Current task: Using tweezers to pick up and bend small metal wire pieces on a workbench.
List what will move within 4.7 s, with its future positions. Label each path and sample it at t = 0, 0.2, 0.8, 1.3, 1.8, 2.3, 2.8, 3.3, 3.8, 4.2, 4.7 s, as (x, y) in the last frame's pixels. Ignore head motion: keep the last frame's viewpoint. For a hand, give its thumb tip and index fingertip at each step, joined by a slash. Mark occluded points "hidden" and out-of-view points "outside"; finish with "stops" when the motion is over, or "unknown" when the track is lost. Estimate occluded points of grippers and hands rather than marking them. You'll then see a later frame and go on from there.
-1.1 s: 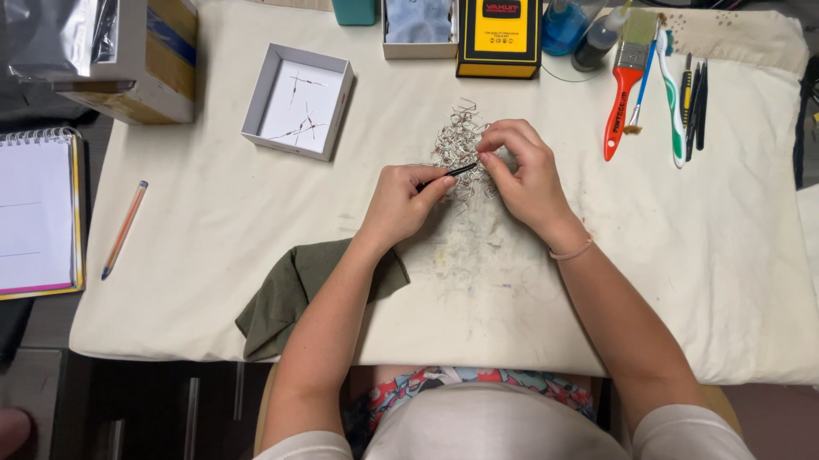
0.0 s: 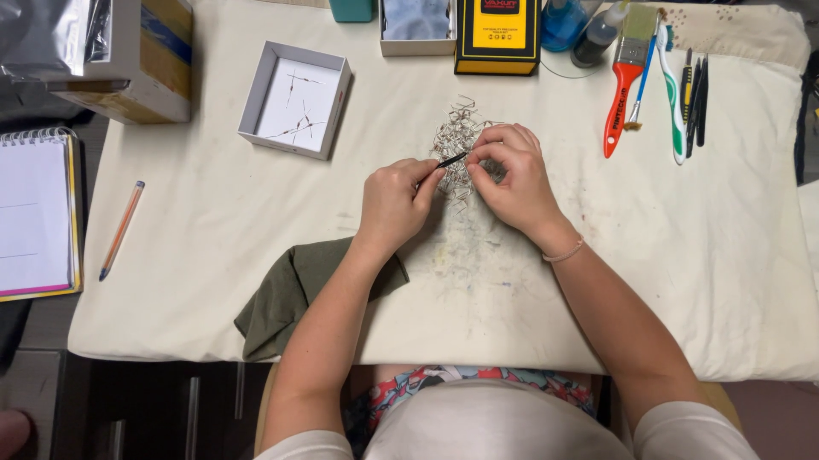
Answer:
black curved tweezers: (444, 164) (447, 165) (450, 173) (449, 172) (315, 120) (311, 129) (403, 132) (445, 163) (443, 164) (447, 161) (451, 167)
small metal wire piece: (468, 153) (471, 151) (470, 164) (468, 163) (302, 80) hidden hidden hidden hidden hidden hidden
small metal wire piece: hidden hidden hidden hidden hidden hidden (481, 148) (470, 150) (466, 156) (469, 144) (483, 141)
left hand: (438, 171)/(440, 164) (440, 173)/(443, 166) (445, 183)/(450, 175) (443, 182)/(448, 174) (315, 116)/(328, 117) (293, 114)/(321, 107) (408, 138)/(416, 135) (453, 171)/(459, 155) (451, 169)/(456, 155) (452, 169)/(457, 150) (456, 172)/(466, 168)
right hand: (471, 164)/(471, 165) (479, 163)/(469, 146) (471, 164)/(468, 150) (470, 163)/(469, 152) (484, 169)/(482, 146) (486, 162)/(484, 157) (486, 154)/(483, 150) (473, 157)/(470, 152) (465, 166)/(464, 147) (470, 153)/(470, 149) (491, 140)/(489, 141)

